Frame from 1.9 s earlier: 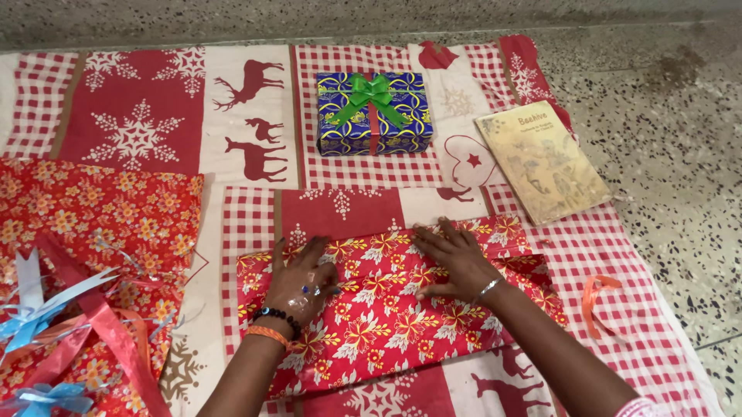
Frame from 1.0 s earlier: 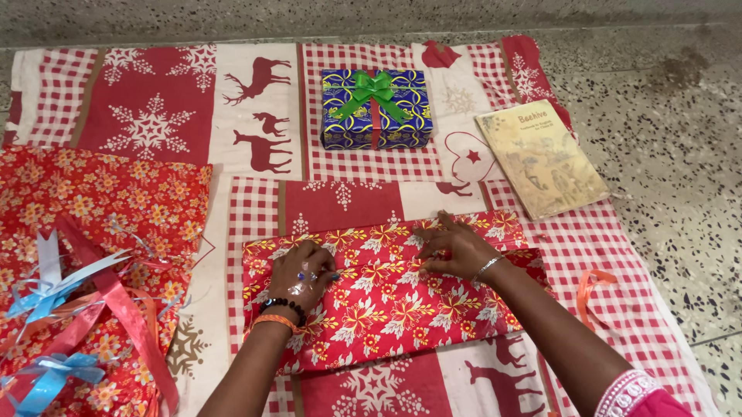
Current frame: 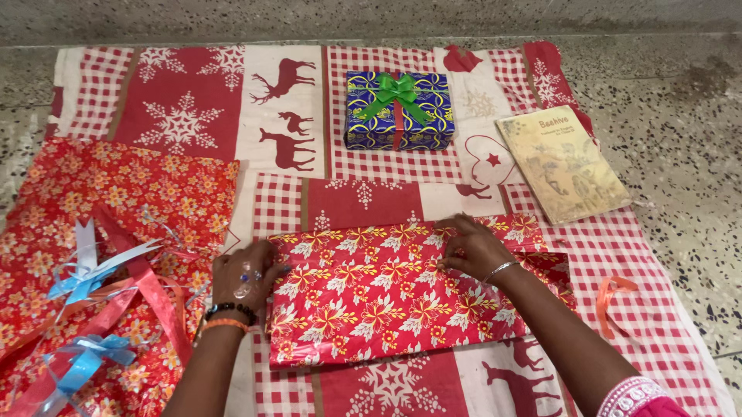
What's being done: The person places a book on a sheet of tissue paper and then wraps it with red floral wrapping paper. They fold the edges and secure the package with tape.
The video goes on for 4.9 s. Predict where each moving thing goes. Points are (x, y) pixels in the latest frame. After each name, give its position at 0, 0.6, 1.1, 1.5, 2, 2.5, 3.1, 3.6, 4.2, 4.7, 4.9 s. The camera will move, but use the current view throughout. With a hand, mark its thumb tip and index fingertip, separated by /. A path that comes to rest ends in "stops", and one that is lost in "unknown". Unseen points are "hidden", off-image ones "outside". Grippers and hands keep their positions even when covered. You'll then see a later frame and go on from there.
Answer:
red floral wrapping paper package: (415, 291) (408, 295) (401, 287) (395, 286) (398, 284) (407, 287) (409, 289) (410, 290) (408, 282) stops
left hand: (291, 265)/(276, 255) (422, 323)/(404, 270) (419, 315)/(402, 263) (417, 313)/(400, 261) (416, 314)/(400, 263) (404, 312)/(394, 266) (358, 284)/(334, 248) (361, 284)/(336, 249) (320, 264)/(294, 232) (255, 274)/(245, 259) (266, 299)/(254, 288)
right hand: (441, 269)/(449, 264) (438, 268)/(448, 263) (457, 251)/(479, 245) (472, 243)/(490, 225) (417, 289)/(425, 248) (403, 277)/(413, 241) (484, 261)/(493, 230) (481, 249)/(493, 234) (475, 249)/(490, 221) stops

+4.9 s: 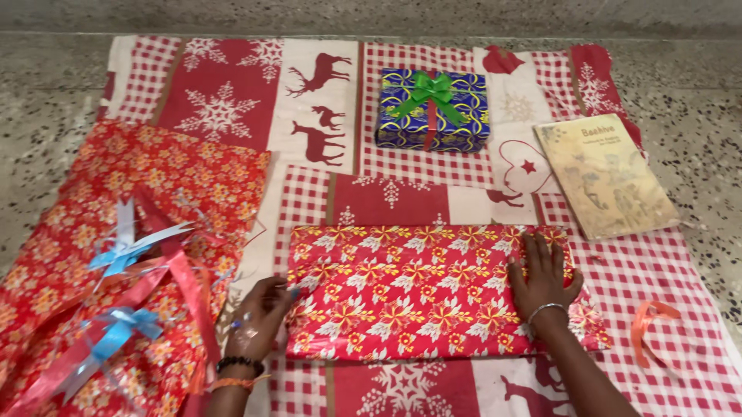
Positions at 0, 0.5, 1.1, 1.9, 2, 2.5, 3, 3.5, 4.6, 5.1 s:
left hand: (294, 294)/(283, 282) (300, 305)/(296, 311) (293, 305)/(293, 312) (297, 306)/(292, 295) (299, 303)/(293, 289) (291, 277)/(309, 276) (323, 291)/(327, 298) (316, 290)/(315, 287) (305, 302)/(301, 309) (295, 287)/(299, 291)
right hand: (511, 263)/(528, 234) (400, 282)/(402, 244) (359, 255)/(362, 225) (467, 246)/(476, 223) (504, 253)/(517, 231) (550, 269)/(582, 253) (554, 273)/(578, 262) (553, 275)/(587, 258) (439, 289)/(453, 270) (441, 293)/(460, 274)

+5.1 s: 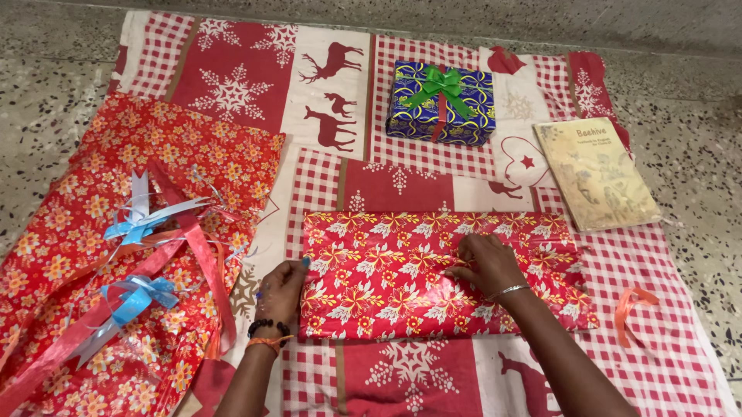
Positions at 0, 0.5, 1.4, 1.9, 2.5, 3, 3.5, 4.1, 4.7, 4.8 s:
left hand: (307, 265)/(309, 270) (319, 277)/(315, 288) (407, 263)/(404, 225) (408, 270)/(401, 240) (411, 255)/(405, 244) (412, 258)/(403, 249) (408, 255)/(404, 245) (417, 234)/(412, 213) (406, 237)/(414, 206) (407, 236)/(414, 207)
right hand: (449, 274)/(466, 257) (450, 260)/(456, 252) (447, 258)/(450, 249) (444, 238)/(441, 208) (440, 237)/(441, 205) (436, 238)/(441, 209) (449, 258)/(449, 227) (451, 245)/(454, 231) (445, 247)/(452, 240) (445, 247)/(451, 239)

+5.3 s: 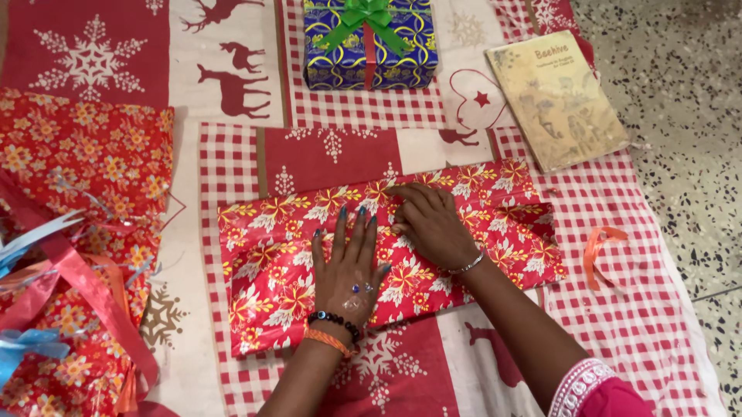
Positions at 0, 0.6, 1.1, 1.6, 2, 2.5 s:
right hand: (393, 230)/(400, 219) (390, 260)/(381, 221) (410, 249)/(417, 210) (446, 243)/(453, 205) stops

